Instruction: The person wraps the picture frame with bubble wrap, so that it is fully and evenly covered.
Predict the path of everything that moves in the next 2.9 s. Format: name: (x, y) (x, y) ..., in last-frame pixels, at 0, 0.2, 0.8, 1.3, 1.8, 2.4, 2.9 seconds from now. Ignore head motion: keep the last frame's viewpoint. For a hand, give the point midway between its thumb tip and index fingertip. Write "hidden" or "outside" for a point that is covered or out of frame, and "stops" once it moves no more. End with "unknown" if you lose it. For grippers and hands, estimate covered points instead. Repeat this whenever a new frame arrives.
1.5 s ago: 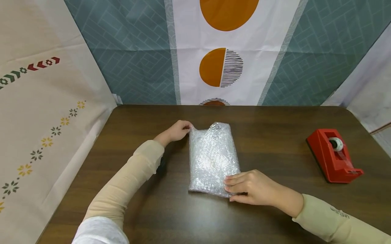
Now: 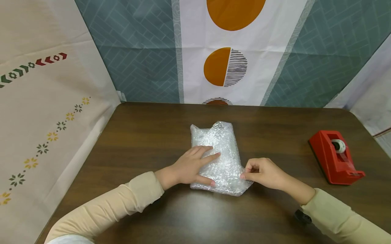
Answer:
right hand: (243, 178) (244, 175) (236, 167) (232, 173) (231, 174) (244, 164) (285, 146)

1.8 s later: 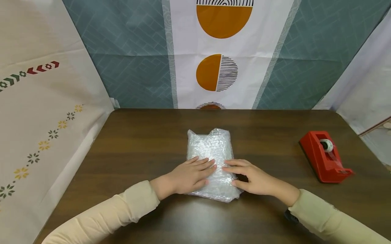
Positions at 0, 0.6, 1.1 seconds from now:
right hand: (226, 177) (237, 165) (276, 147)

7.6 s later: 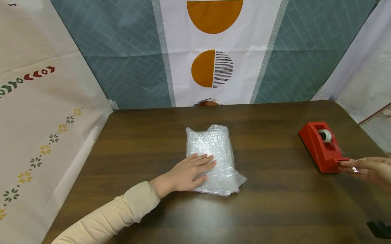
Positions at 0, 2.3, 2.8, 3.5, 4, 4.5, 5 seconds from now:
strip of clear tape: hidden (350, 175) (349, 175) (345, 177) (338, 173) (326, 173) (301, 167)

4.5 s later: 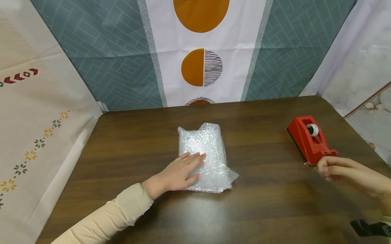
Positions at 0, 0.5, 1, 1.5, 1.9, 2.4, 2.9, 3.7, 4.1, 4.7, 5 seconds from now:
strip of clear tape: (313, 167) (289, 162) (261, 156) (253, 159) (240, 156) (218, 154) (208, 156) stops
right hand: (323, 171) (299, 167) (271, 164) (252, 161) (239, 153) (219, 150) (208, 153) (206, 151) (206, 151) (209, 150) (212, 144)

